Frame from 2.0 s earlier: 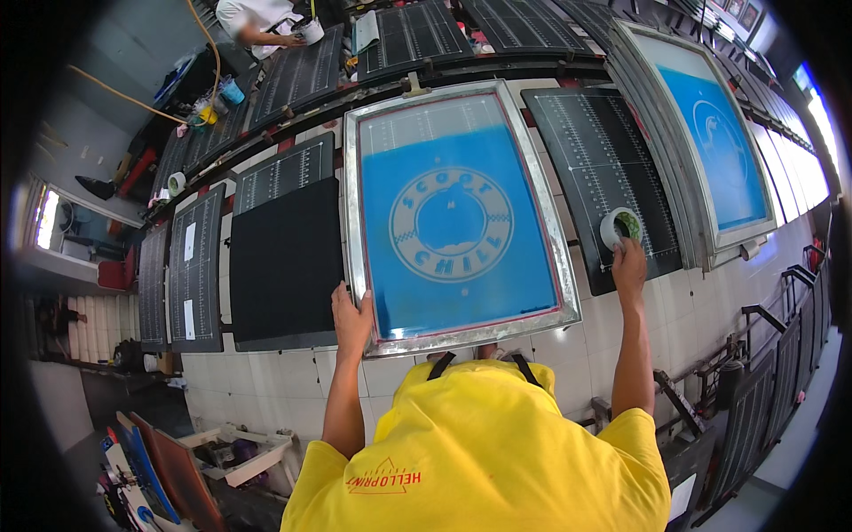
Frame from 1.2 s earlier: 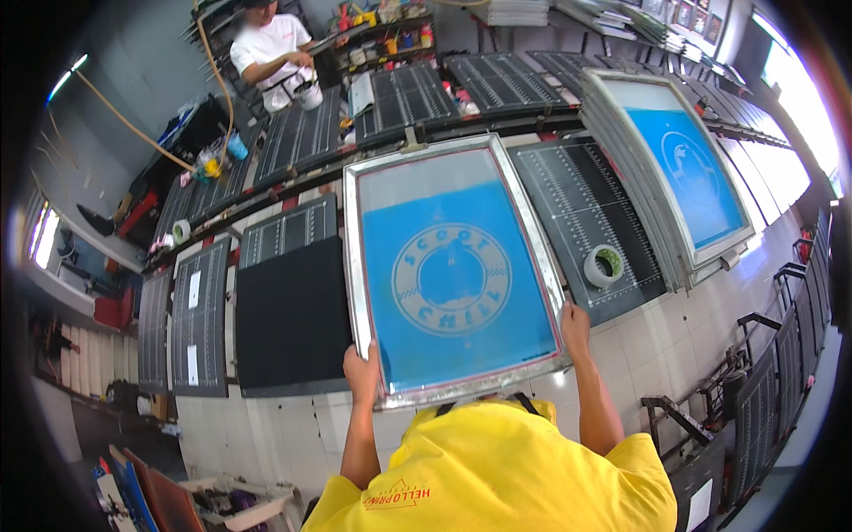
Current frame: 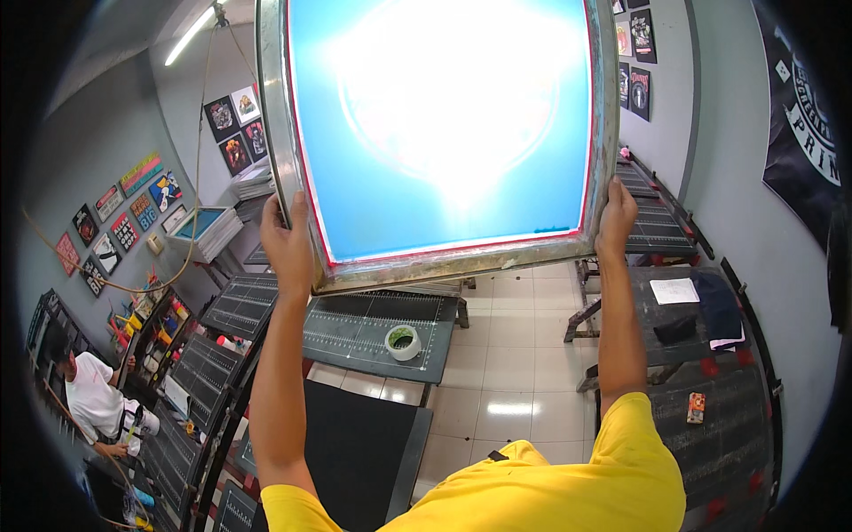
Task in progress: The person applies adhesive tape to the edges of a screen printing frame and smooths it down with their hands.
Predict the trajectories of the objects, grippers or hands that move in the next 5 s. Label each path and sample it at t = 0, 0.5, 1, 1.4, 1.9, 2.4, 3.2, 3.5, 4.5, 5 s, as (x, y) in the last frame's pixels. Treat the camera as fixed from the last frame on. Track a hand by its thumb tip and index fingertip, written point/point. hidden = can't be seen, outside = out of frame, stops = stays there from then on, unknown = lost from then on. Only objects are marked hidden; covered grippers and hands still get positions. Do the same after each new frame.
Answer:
aluminum printing screen with blue Scoot Chill stencil: (446, 53) (458, 13) (461, 3) (451, 8) (476, 77) (442, 98) (328, 216) (267, 362) (318, 490) (322, 486)
left hand: (296, 193)/(296, 191) (284, 124)/(282, 132) (276, 100)/(273, 110) (275, 115)/(270, 125) (302, 191)/(293, 186) (227, 217)/(200, 201) (255, 429)/(247, 414) outside/(257, 525) outside outside
right hand: (615, 178)/(598, 178) (620, 148)/(602, 149) (629, 126)/(611, 123) (627, 119)/(607, 120) (635, 133)/(611, 131) (604, 159)/(578, 157) (464, 237)/(447, 233) (403, 353)/(391, 348) (395, 472)/(402, 476) (394, 473)/(406, 478)

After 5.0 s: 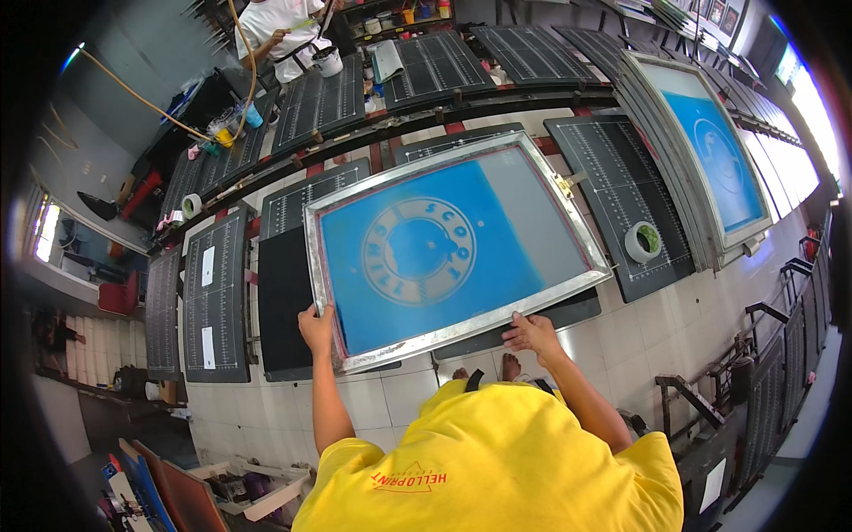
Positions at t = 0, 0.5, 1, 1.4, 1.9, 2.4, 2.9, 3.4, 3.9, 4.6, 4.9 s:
clear tape roll with green core: (643, 241) (643, 241) (646, 240) (604, 266) (475, 361) (437, 362) (427, 364) (423, 368) (424, 367) (439, 351) (446, 351)
left hand: (329, 306)/(318, 306) (329, 308)/(310, 306) (380, 319)/(377, 312) (490, 352)/(486, 324) (477, 404)/(473, 374) (445, 405)/(438, 383) (443, 402)/(433, 379) (443, 406)/(431, 382) (445, 401)/(432, 380) (469, 383)/(447, 374) (477, 383)/(456, 374)
right hand: (515, 314)/(513, 325) (621, 270)/(620, 272) (643, 256)/(647, 245) (619, 286)/(619, 272) (519, 337)/(508, 324) (468, 372)/(463, 346) (458, 380)/(452, 357) (450, 377)/(444, 356) (459, 376)/(454, 351) (473, 357)/(473, 345) (479, 359)/(477, 351)

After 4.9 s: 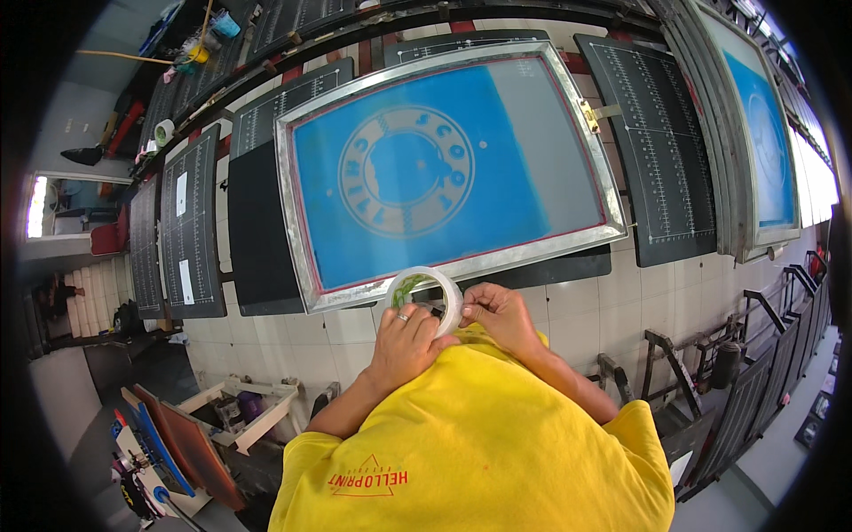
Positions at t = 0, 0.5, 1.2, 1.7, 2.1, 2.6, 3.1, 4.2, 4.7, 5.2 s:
clear tape roll with green core: (423, 302) (406, 292) (379, 295) (380, 300) (331, 317) (288, 312) (199, 443) (198, 288) stops
long strip of clear tape: hidden hidden hidden hidden (433, 296) (440, 276) outside (690, 475) (674, 488) (579, 530)
left hand: (457, 343)/(433, 330) (433, 334)/(416, 320) (400, 341)/(384, 322) (388, 351)/(372, 325) (341, 343)/(331, 312) (299, 324)/(286, 312) (210, 473)/(192, 474) (207, 291)/(199, 288) (222, 488)/(207, 468) (215, 457)/(203, 443)
right hand: (462, 309)/(462, 299) (452, 301)/(448, 283) (425, 302)/(428, 291) (423, 311)/(427, 307) (521, 274)/(526, 279) (613, 232)/(615, 235) (813, 284)/(812, 281) (806, 339)/(807, 333) (798, 357)/(799, 342) (795, 349)/(795, 328)

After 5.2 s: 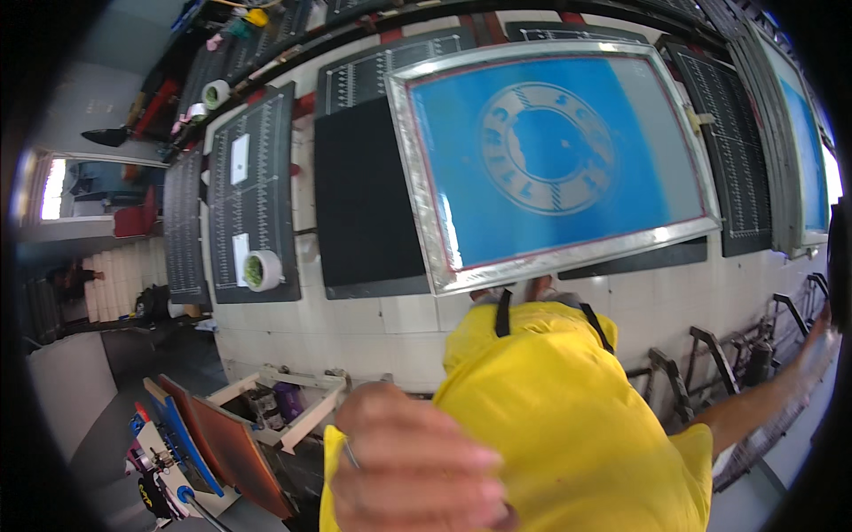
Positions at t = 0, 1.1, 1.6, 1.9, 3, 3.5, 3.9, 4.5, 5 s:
long strip of clear tape: (752, 452) (571, 273) (576, 255) (570, 252) (579, 252) (573, 249) (571, 248) stops
left hand: (521, 514)/(489, 505) (403, 266)/(394, 278) (434, 271)/(428, 268) (437, 277)/(431, 265) (445, 273)/(441, 283) (449, 268)/(442, 275) (452, 266)/(440, 270) (455, 267)/(446, 264) (455, 264)/(445, 264)

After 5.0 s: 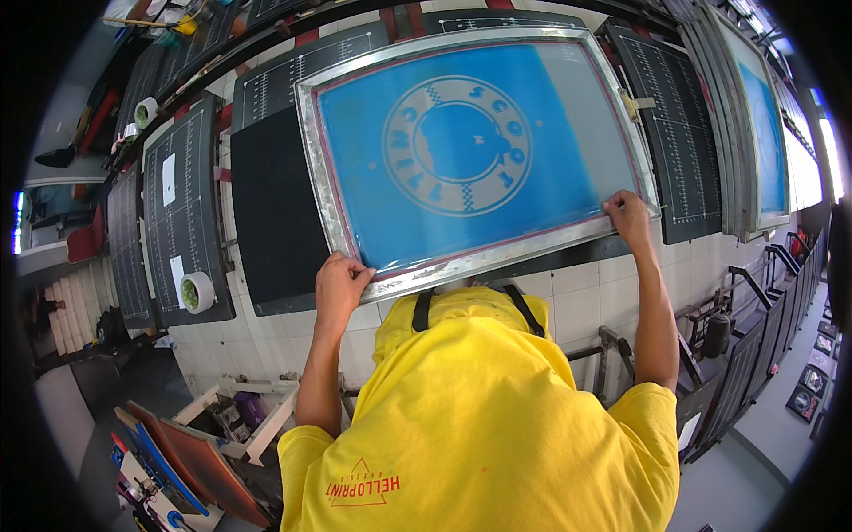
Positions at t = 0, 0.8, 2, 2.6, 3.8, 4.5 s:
left hand: (371, 272)/(361, 272) (371, 270)/(361, 271) (371, 270)/(364, 273) (372, 271)/(362, 272) (436, 236)/(429, 218) (494, 244)/(526, 193)
right hand: (607, 204)/(613, 204) (604, 204)/(611, 204) (602, 204)/(610, 206) (602, 205)/(610, 207) (606, 225)/(611, 221) (580, 249)/(587, 234)

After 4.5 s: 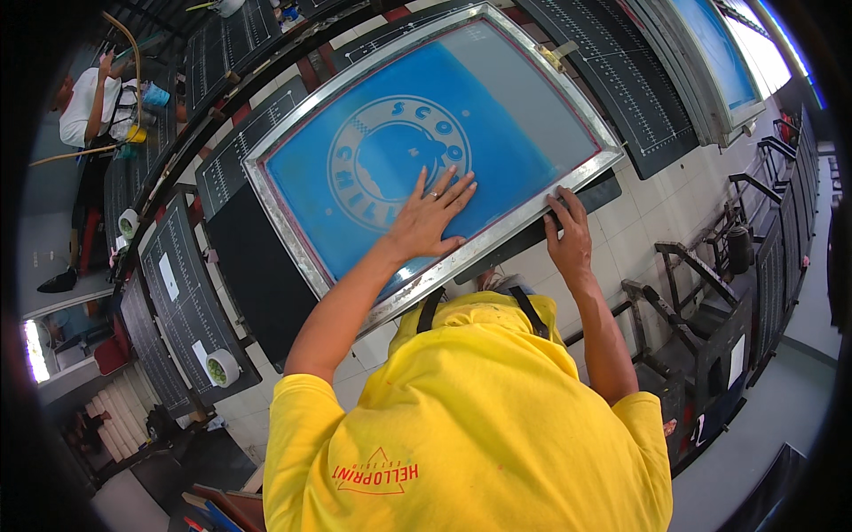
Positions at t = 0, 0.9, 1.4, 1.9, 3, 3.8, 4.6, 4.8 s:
left hand: (464, 243)/(475, 185) (360, 317)/(400, 258) (392, 273)/(420, 242) (487, 224)/(513, 207) (563, 146)/(567, 119) (514, 237)/(501, 215) (473, 269)/(471, 241) (412, 309)/(399, 292)

